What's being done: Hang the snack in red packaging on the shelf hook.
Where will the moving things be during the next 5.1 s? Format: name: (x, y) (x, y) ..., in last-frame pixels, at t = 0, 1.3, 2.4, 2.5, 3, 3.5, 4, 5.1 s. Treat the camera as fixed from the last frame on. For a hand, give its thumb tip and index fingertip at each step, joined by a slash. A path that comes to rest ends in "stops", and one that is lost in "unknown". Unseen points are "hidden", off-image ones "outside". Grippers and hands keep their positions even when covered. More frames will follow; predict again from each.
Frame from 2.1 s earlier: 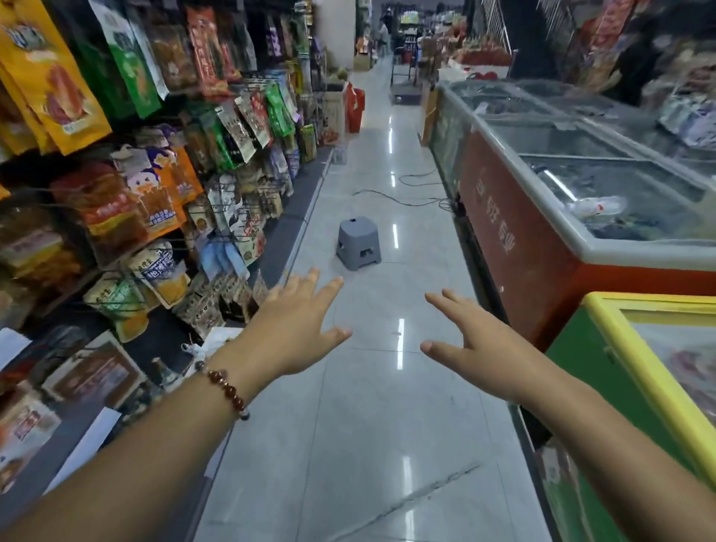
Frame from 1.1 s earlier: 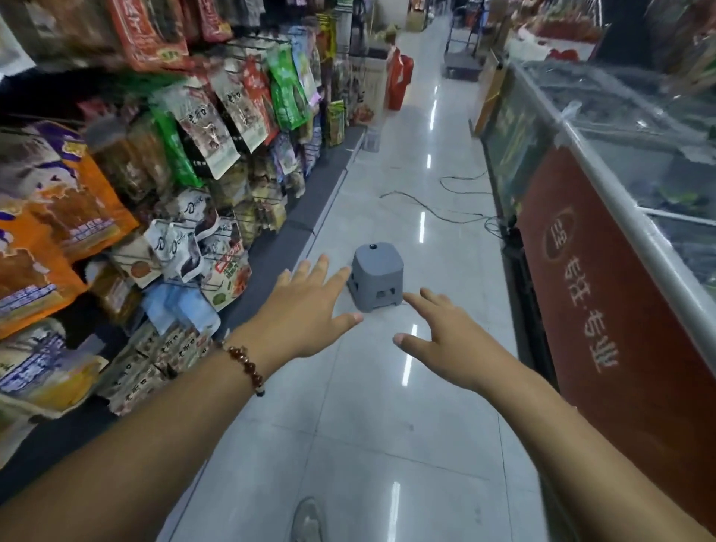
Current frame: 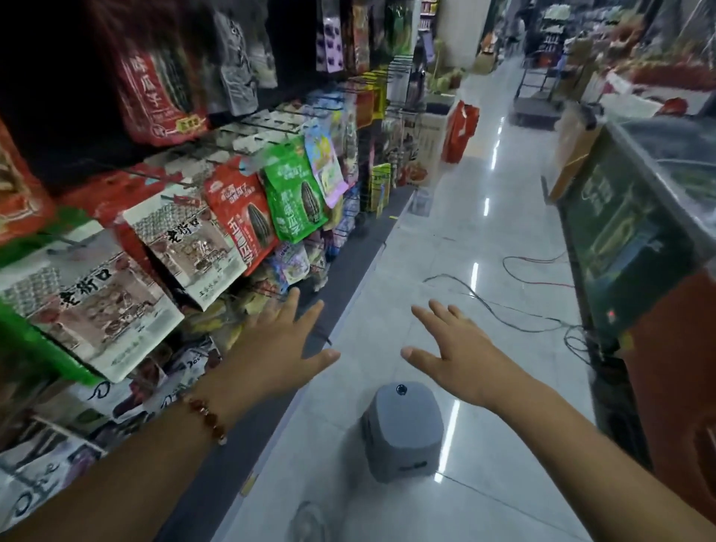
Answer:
white sunflower seed bag: (92, 304) (92, 304) (92, 304) (92, 304) (110, 299) (136, 311) (205, 323) (273, 236)
left hand: (338, 347)/(321, 292) (252, 231)/(216, 214) (164, 293)/(110, 277) (138, 295)/(80, 281) (66, 297)/(12, 255) (94, 286)/(72, 295) (165, 293)/(158, 312) (259, 200)/(260, 210)
right hand: (402, 345)/(413, 300) (272, 212)/(249, 192) (187, 251)/(151, 221) (170, 250)/(133, 217) (116, 254)/(66, 223) (120, 244)/(108, 252) (174, 266)/(175, 273) (270, 167)/(253, 156)

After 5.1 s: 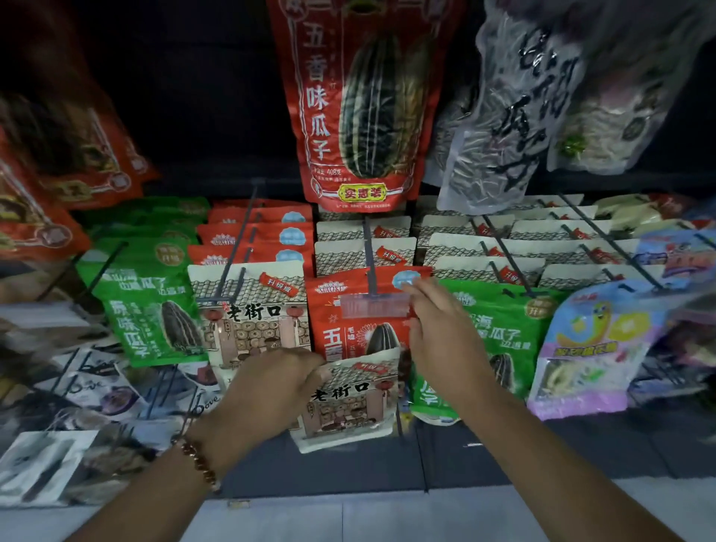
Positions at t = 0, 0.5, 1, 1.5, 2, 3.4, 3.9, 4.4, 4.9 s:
white sunflower seed bag: (347, 400) (340, 404) (342, 404) (329, 416) hidden hidden hidden hidden (374, 318)
red sunflower seed bag: (364, 318) (362, 324) (365, 332) (376, 361) hidden hidden hidden hidden (394, 388)
left hand: (328, 364)/(306, 382) (320, 363)/(304, 380) (325, 359)/(298, 383) (310, 353)/(312, 360) unknown
right hand: (418, 318)/(406, 284) (384, 271)/(383, 265) (382, 300)/(383, 304) (391, 340)/(389, 345) unknown

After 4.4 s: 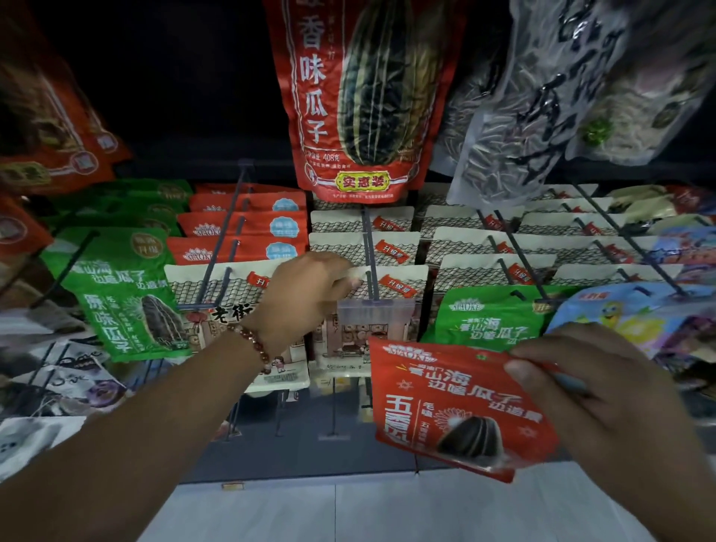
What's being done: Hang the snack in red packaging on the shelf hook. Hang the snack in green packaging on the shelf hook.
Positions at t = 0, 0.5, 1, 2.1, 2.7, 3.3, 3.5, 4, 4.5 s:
red sunflower seed bag: hidden (396, 404) (237, 429) (94, 360) (118, 342) (114, 335) stops

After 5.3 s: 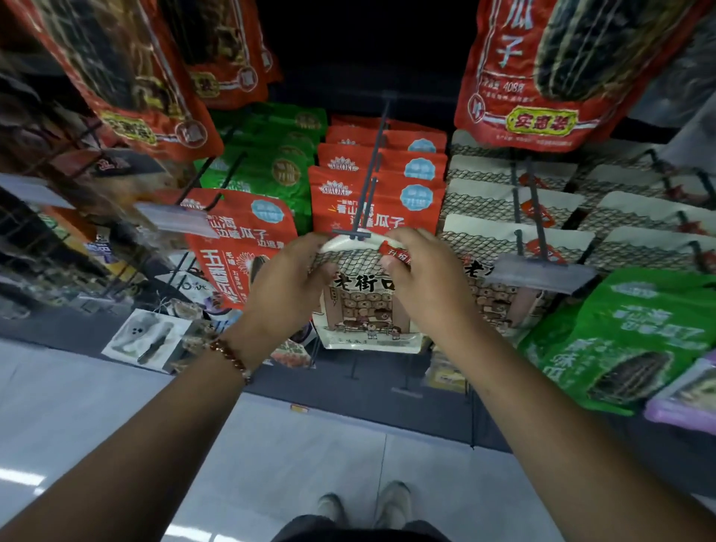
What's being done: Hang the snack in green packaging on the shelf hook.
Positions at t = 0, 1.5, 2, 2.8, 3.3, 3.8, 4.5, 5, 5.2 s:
white sunflower seed bag: (364, 294) (570, 428) (610, 417) (606, 418) (609, 414) hidden hidden (663, 340) (656, 333)
green sunflower seed bag: (621, 341) (621, 341) (621, 341) (617, 335) (638, 353) hidden hidden outside outside
left hand: (334, 260)/(336, 240) (572, 380)/(538, 384) (595, 366)/(592, 371) (611, 370)/(582, 377) (613, 358)/(586, 374) unknown
right hand: (385, 251)/(386, 230) (645, 398)/(659, 413) outside outside outside unknown

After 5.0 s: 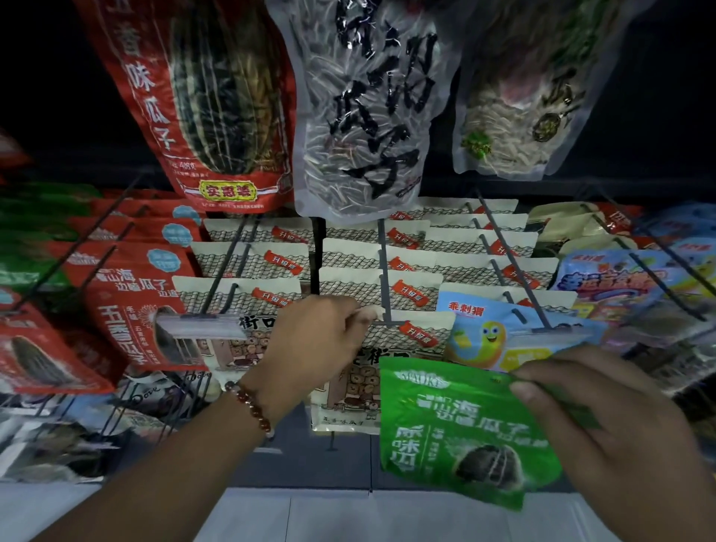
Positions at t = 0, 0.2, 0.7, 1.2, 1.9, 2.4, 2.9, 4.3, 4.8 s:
green sunflower seed bag: (470, 430) (451, 435) (404, 435) (345, 446) (153, 430) (130, 373) (136, 367) (143, 350) (143, 350)
left hand: (371, 304)/(347, 327) (369, 295)/(349, 316) (367, 308)/(352, 295) (266, 359)/(288, 328) (53, 387)/(68, 395) (21, 322)/(29, 333) (31, 308)/(40, 315) (152, 397)/(150, 339) (374, 409)/(377, 352)
right hand: (525, 382)/(508, 373) (501, 381)/(488, 379) (441, 381)/(430, 384) (352, 396)/(353, 397) (103, 384)/(111, 383) (78, 323)/(96, 324) (83, 305)/(103, 310) (158, 405)/(156, 347) (447, 423)/(443, 368)

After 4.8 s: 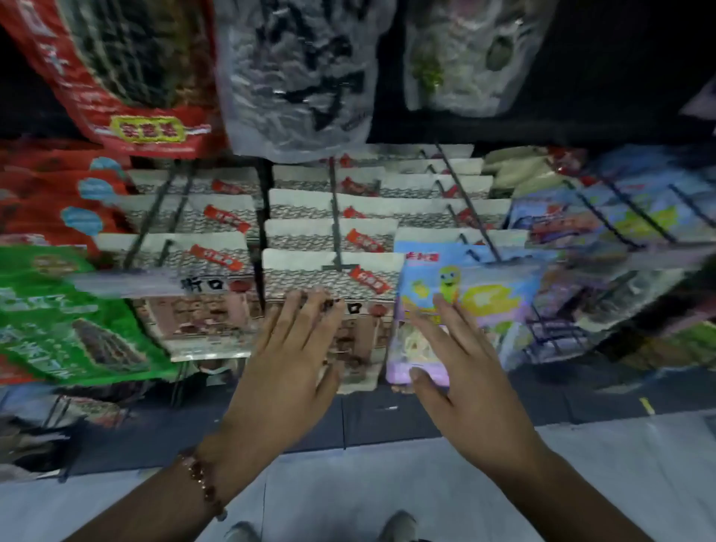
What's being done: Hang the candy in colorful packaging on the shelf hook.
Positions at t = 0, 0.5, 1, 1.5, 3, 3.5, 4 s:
colorful marshmallow candy bag: (464, 313) (464, 313) (457, 326) (451, 333) (593, 410) outside outside
left hand: (338, 359)/(338, 302) (462, 298)/(451, 239) (432, 293)/(438, 243) (435, 274)/(452, 256) (624, 356)/(604, 366) outside outside
right hand: (411, 364)/(404, 310) (540, 299)/(544, 244) (533, 264)/(522, 245) (538, 282)/(525, 269) outside outside outside

